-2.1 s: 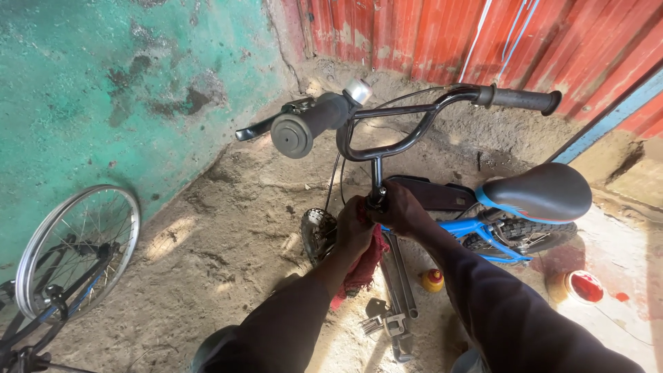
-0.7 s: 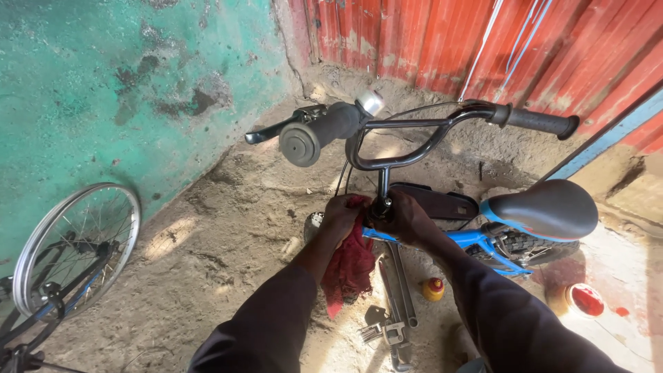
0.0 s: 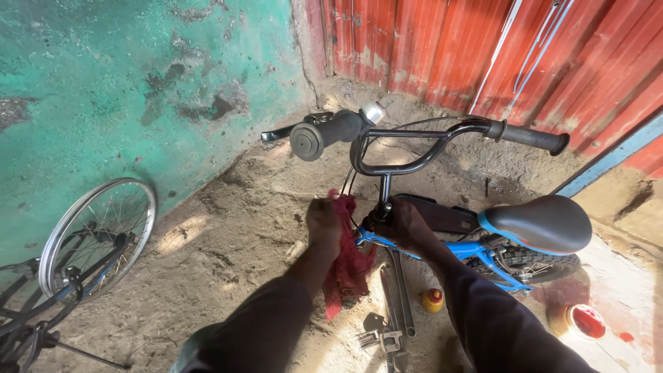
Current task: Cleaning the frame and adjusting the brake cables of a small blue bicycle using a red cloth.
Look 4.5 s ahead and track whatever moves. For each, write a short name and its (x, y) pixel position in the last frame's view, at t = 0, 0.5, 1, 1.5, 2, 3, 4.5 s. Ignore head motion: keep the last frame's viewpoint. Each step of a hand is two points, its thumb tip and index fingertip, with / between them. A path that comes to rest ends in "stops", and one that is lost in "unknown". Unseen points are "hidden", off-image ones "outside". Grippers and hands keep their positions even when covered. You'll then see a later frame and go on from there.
red cloth: (349, 263) (358, 271) (365, 265) (363, 265) (362, 266) stops
left hand: (327, 208)/(336, 215) (364, 220)/(353, 230) (369, 220)/(371, 213) (373, 220)/(371, 212) (374, 219)/(373, 216) (374, 223)/(374, 215) (369, 217)/(372, 213)
right hand: (366, 231)/(379, 219) (366, 228)/(378, 217) (374, 225)/(382, 214) (370, 229)/(373, 212) (368, 231)/(374, 215) (370, 230)/(380, 215) (380, 225)/(381, 219)

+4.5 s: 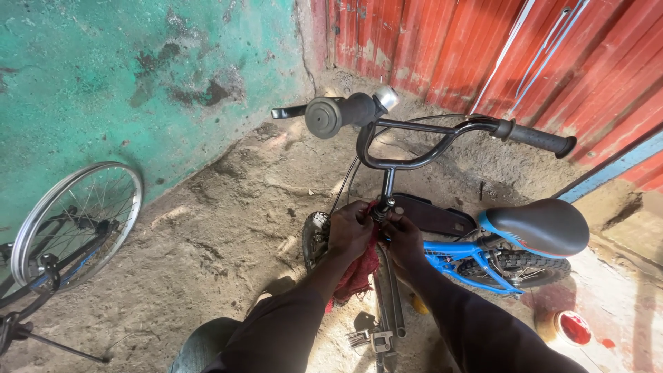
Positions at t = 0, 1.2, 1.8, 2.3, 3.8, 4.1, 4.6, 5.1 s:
right hand: (380, 225)/(381, 219) (383, 231)/(388, 232) (387, 228)/(386, 228) (395, 218)/(384, 221) (381, 227)/(384, 225) stops

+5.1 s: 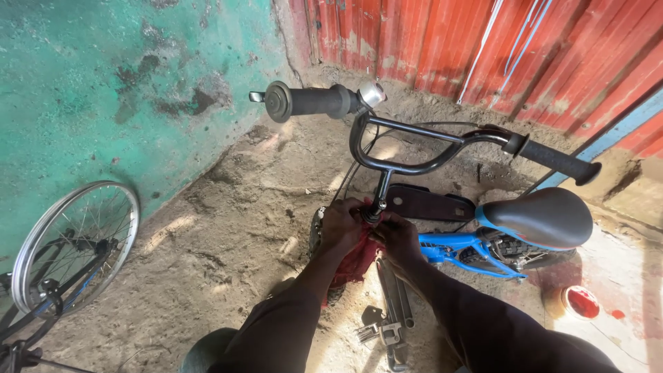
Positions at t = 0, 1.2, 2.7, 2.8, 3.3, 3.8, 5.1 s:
red cloth: (355, 258) (354, 257) (348, 259) stops
left hand: (359, 213)/(365, 209) (361, 208)/(373, 202) (366, 210)/(369, 201) (364, 208)/(366, 202) (367, 213)/(373, 196) stops
right hand: (375, 222)/(377, 216) (371, 226)/(370, 226) (381, 207)/(376, 214) (380, 208)/(377, 213) (377, 211)/(374, 214) (358, 231)/(362, 231) (374, 218)/(368, 238)

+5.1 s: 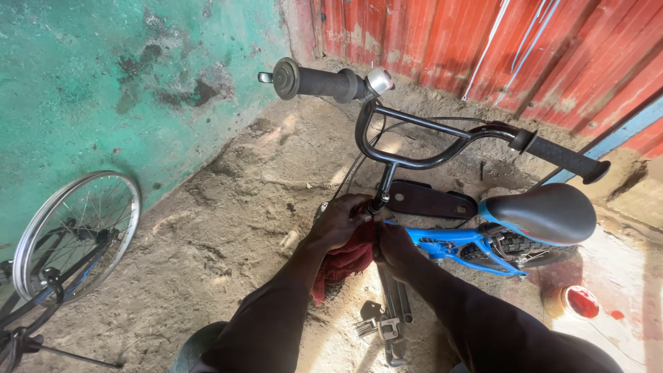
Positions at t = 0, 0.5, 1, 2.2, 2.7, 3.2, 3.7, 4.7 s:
red cloth: (348, 257) (350, 256) (352, 259) (350, 259) (352, 259) (349, 260) (328, 266) (309, 336)
left hand: (371, 216)/(375, 198) (375, 217)/(373, 199) (374, 216)/(370, 199) (371, 215)/(369, 201) (372, 216)/(370, 201) (368, 218)/(365, 205) (341, 224)/(337, 235) (355, 206)/(360, 203)
right hand: (377, 215)/(371, 234) (367, 220)/(375, 218) (363, 222)/(372, 217) (364, 208)/(376, 205) (361, 206)/(376, 205) (362, 205)/(378, 204) (360, 217)/(375, 209) (353, 211)/(360, 200)

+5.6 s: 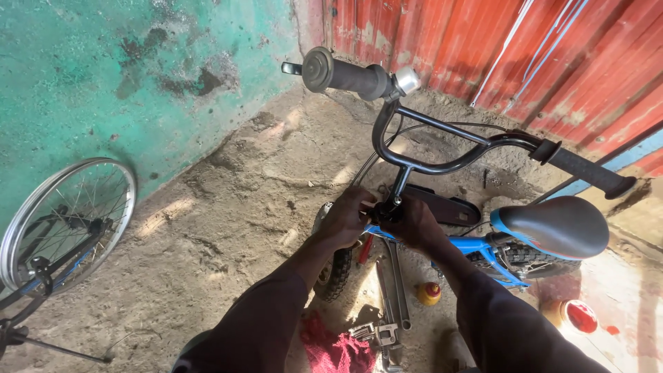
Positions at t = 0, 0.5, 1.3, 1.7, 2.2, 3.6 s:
right hand: (386, 223)/(384, 217) (390, 221)/(389, 218) (398, 266)/(400, 247) (374, 233)/(387, 213) (364, 217)/(380, 206) (374, 224)/(384, 207)

